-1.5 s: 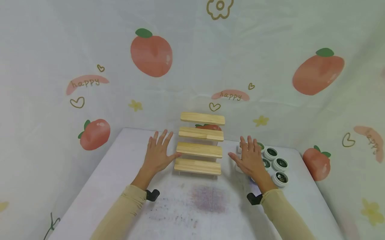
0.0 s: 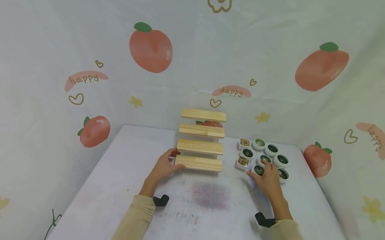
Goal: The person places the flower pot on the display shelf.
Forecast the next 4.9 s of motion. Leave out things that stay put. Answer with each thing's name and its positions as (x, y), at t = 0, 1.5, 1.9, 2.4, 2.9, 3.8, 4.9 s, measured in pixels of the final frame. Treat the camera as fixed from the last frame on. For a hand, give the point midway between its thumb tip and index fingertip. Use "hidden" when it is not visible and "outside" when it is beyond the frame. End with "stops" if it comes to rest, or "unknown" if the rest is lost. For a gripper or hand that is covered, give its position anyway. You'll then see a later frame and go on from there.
round white pot with green succulent: (259, 171) (259, 167) (246, 162) (223, 158) (204, 155) (190, 158) (189, 159)
right hand: (256, 168) (258, 168) (245, 163) (220, 159) (202, 156) (188, 160) (202, 158)

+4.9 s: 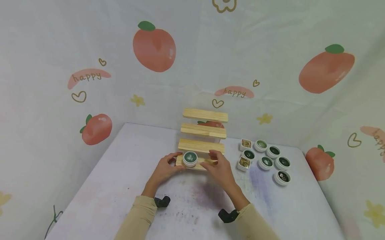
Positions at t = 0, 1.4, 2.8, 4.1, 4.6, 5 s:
square white pot with yellowish succulent: (244, 164) (244, 164) (236, 157) (209, 161) stops
right hand: (203, 158) (242, 163) (234, 157) (208, 161) stops

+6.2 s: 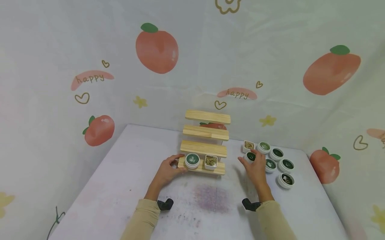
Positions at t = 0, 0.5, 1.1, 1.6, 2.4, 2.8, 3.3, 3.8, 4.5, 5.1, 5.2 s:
round white pot with dark green succulent: (250, 157) (250, 157) (250, 157) (250, 156) (233, 141) (215, 140) (196, 142) (190, 141) stops
right hand: (245, 155) (247, 154) (250, 156) (249, 155) (228, 141) (210, 140) (194, 143) (189, 142) (188, 143) (196, 142) (199, 143)

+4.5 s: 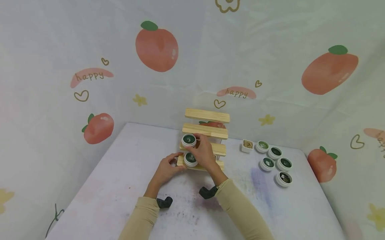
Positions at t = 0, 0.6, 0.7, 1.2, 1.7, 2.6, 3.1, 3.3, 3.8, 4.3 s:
square white pot with tan succulent: (247, 145) (247, 145) (247, 145) (247, 145) (247, 145) (247, 145) (246, 144) (246, 144) (245, 143) (241, 139)
right hand: (188, 141) (195, 141) (198, 141) (219, 141) (234, 142) (242, 143) (245, 144) (246, 145) (245, 143) (241, 140)

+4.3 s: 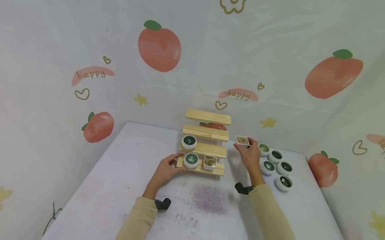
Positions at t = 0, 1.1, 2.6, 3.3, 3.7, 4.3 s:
square white pot with tan succulent: (242, 141) (225, 136) (204, 144) stops
right hand: (242, 142) (226, 138) (206, 144) (220, 145) (237, 148) (262, 156)

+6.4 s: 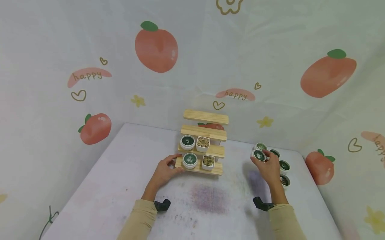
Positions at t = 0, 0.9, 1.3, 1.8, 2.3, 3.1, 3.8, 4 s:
round white pot with green succulent: (259, 156) (232, 146) (223, 145) (218, 147) stops
right hand: (258, 155) (230, 145) (223, 147) (218, 148) (217, 148) (244, 154) (275, 167) (281, 171)

